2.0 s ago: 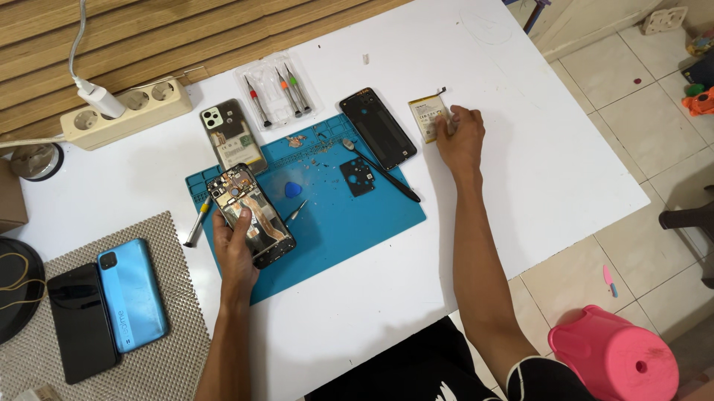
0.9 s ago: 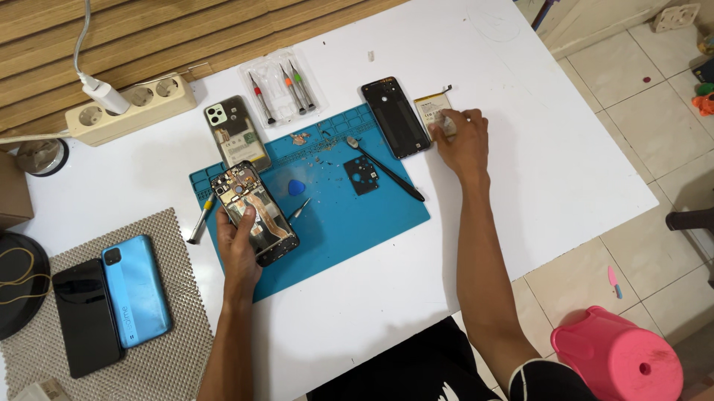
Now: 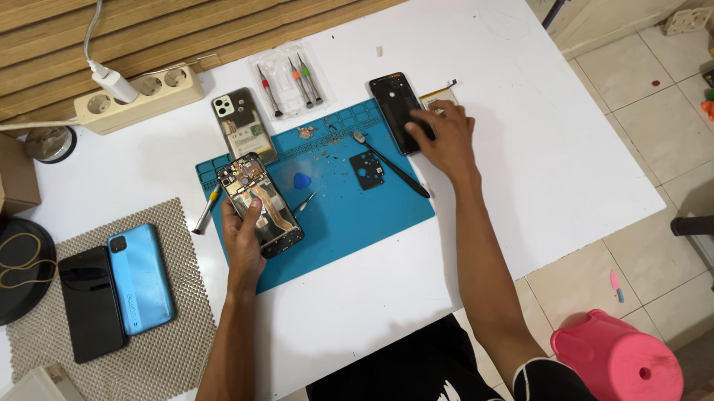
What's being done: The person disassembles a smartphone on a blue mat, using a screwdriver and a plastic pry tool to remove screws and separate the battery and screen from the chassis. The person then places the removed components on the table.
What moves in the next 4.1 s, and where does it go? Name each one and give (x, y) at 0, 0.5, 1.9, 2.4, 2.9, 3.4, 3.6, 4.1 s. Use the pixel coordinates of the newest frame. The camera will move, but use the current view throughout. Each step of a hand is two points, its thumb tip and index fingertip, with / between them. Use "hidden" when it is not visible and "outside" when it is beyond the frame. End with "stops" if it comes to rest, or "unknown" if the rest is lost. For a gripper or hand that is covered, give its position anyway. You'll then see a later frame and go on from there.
opened phone chassis: (261, 205) (258, 206) (274, 197) (286, 191) (284, 199) stops
left hand: (256, 202)/(247, 185) (252, 203)/(244, 188) (266, 212)/(259, 186) (276, 220)/(281, 195) (289, 210)/(283, 188) (289, 213)/(281, 189) (289, 211)/(279, 187) (306, 216)/(279, 190)
right hand: (409, 128)/(414, 116) (411, 133)/(416, 119) (290, 216)/(282, 194) (285, 223)/(283, 210) (303, 195)/(312, 198) (301, 191)/(309, 188) stops

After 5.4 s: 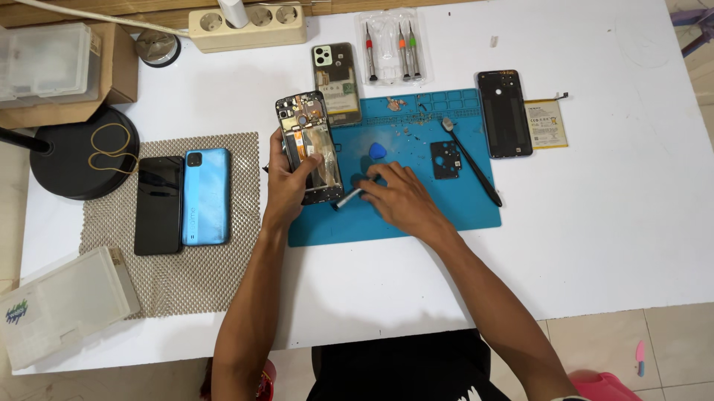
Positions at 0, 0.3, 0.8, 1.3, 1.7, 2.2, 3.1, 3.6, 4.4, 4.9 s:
opened phone chassis: (309, 148) (313, 150) (329, 158) (346, 164) (358, 172) (378, 181) (379, 185) (363, 179) (363, 174) (372, 178)
blue plastic pry pick: (377, 150) (377, 150) (377, 150) (384, 152) (388, 143) (376, 154) (380, 156) (481, 115) (478, 123) (476, 129)
slim silver screwdriver tool: (354, 194) (364, 190) (374, 168) (405, 172) stops
left hand: (316, 155)/(294, 124) (318, 158)/(296, 126) (336, 166)/(315, 129) (352, 175)/(333, 132) (362, 180)/(343, 136) (374, 195)/(363, 147) (377, 199)/(364, 149) (369, 189)/(350, 143) (370, 186)/(349, 139) (374, 194)/(356, 141)
right hand: (366, 202)/(359, 188) (371, 193)/(368, 186) (381, 162)/(391, 145) (374, 162)/(382, 155) (390, 150)/(393, 135) (380, 161)/(380, 148) (384, 158)/(382, 146) (486, 115)/(490, 107) (451, 133)/(449, 124) (369, 172)/(368, 152)

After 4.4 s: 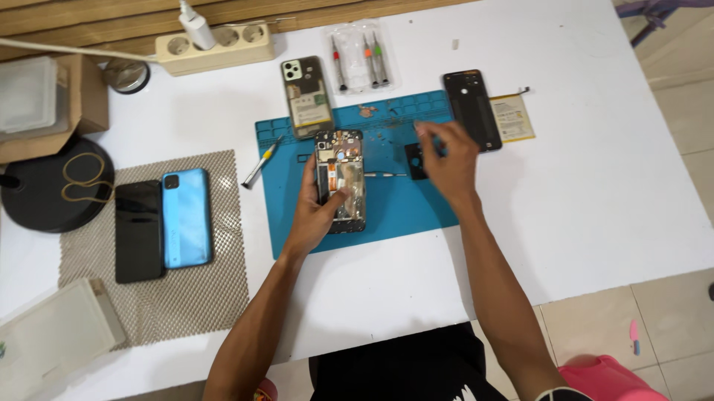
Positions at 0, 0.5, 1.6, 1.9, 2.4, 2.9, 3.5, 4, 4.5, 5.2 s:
opened phone chassis: (340, 180) (349, 183) (321, 164) (320, 168) (327, 166) (332, 164) (343, 150) (351, 141) (354, 141) (377, 133)
left hand: (348, 191)/(324, 147) (353, 198)/(330, 148) (290, 172)/(311, 141) (295, 170)/(307, 142) (309, 170)/(309, 139) (340, 192)/(301, 142) (341, 189)/(301, 137) (345, 193)/(303, 141) (331, 173)/(308, 141) (312, 167)/(322, 165)
right hand: (422, 133)/(419, 124) (345, 178)/(342, 158) (328, 224)/(330, 188) (331, 223)/(332, 193) (336, 217)/(336, 191) (344, 214)/(344, 191) (358, 195)/(360, 172) (371, 177)/(378, 153) (381, 183)/(393, 132) (376, 189)/(399, 113)

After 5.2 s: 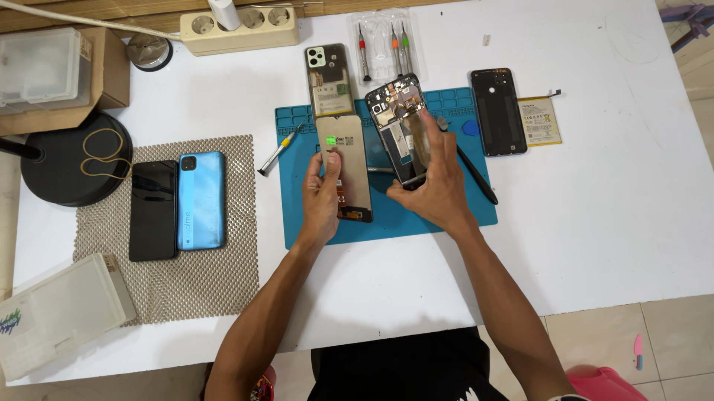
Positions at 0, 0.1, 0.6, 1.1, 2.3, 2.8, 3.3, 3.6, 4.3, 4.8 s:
opened phone chassis: (402, 130) (402, 132) (402, 134) (407, 135) (406, 140) (413, 138) (418, 149) (422, 150) (434, 152) (440, 144)
phone screen panel with orange flex cable: (345, 168) (346, 171) (345, 174) (343, 177) (321, 187) (320, 185) (334, 170) stops
left hand: (334, 160)/(342, 159) (334, 157)/(346, 160) (331, 158)/(342, 165) (329, 161)/(338, 169) (315, 160)/(335, 186) (309, 156)/(332, 180) (327, 157)/(337, 159) (336, 161)/(340, 158) stops
right hand: (395, 186)/(426, 111) (395, 187)/(425, 112) (386, 175)/(431, 113) (390, 172)/(436, 111) (393, 179)/(426, 110) (399, 178)/(431, 108) (405, 181)/(423, 110) (416, 181)/(421, 113) (467, 173)/(409, 139) (462, 160)/(417, 127)

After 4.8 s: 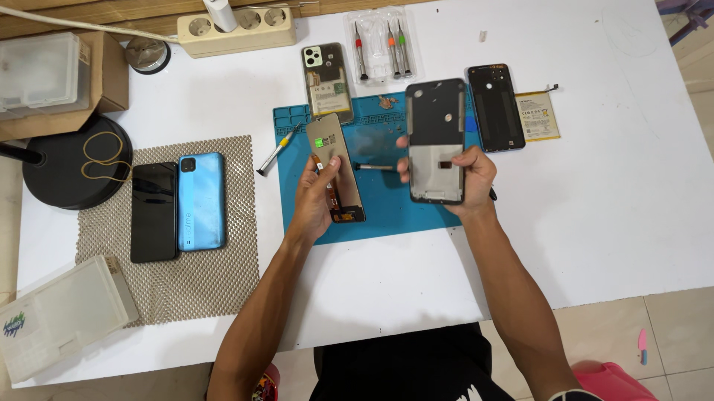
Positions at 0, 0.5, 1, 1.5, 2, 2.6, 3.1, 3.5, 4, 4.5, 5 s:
opened phone chassis: (436, 141) (445, 134) (499, 119) (555, 116) (530, 121) (422, 145) (363, 163) (357, 167) stops
phone screen panel with orange flex cable: (336, 167) (330, 159) (389, 121) (469, 70) (464, 75) stops
left hand: (336, 162)/(338, 155) (328, 166)/(322, 143) (388, 126)/(385, 113) (472, 67)/(465, 60) (467, 76)/(440, 73) (428, 140)/(429, 128) (365, 158)/(358, 123) (361, 161)/(359, 135) stops
right hand: (459, 157)/(414, 125) (446, 144)/(440, 109) (489, 124)/(501, 86) (540, 117)/(564, 89) (520, 116)/(535, 87) (455, 159)/(465, 119) (463, 198)/(465, 198) (434, 214)/(438, 212) (424, 210)/(425, 207) (432, 180)/(423, 178) (436, 209)/(435, 204)

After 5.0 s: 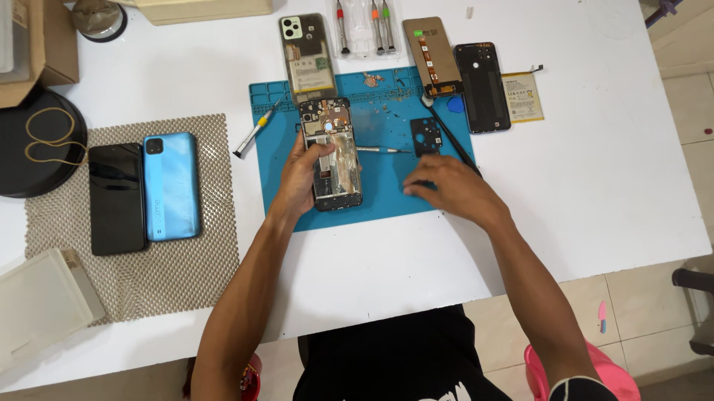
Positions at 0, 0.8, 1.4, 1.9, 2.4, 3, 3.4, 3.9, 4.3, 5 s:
opened phone chassis: (331, 154) (331, 155) (331, 153) (328, 154) (362, 173) (361, 174) (349, 158) (363, 178) (357, 181) (367, 181)
slim silver screwdriver tool: (379, 149) (379, 149) (379, 145) (404, 123) (411, 147) (412, 147) (432, 133) (477, 122) (428, 146) (423, 140)
left hand: (332, 148)/(331, 120) (333, 148)/(332, 119) (328, 146)/(331, 122) (291, 126)/(342, 116) (369, 163)/(349, 121) (363, 147)/(369, 135) (357, 134)/(360, 123) (391, 176)/(390, 153) (382, 181)/(386, 158) (389, 179)/(388, 151)
right hand: (411, 195)/(410, 191) (407, 136)/(403, 129) (381, 152)/(384, 145) (410, 135)/(400, 130) (382, 155)/(375, 151) (387, 149)/(381, 160) (414, 129)/(402, 136) (473, 104)/(454, 127) (413, 164)/(423, 146) (421, 127)/(423, 129)

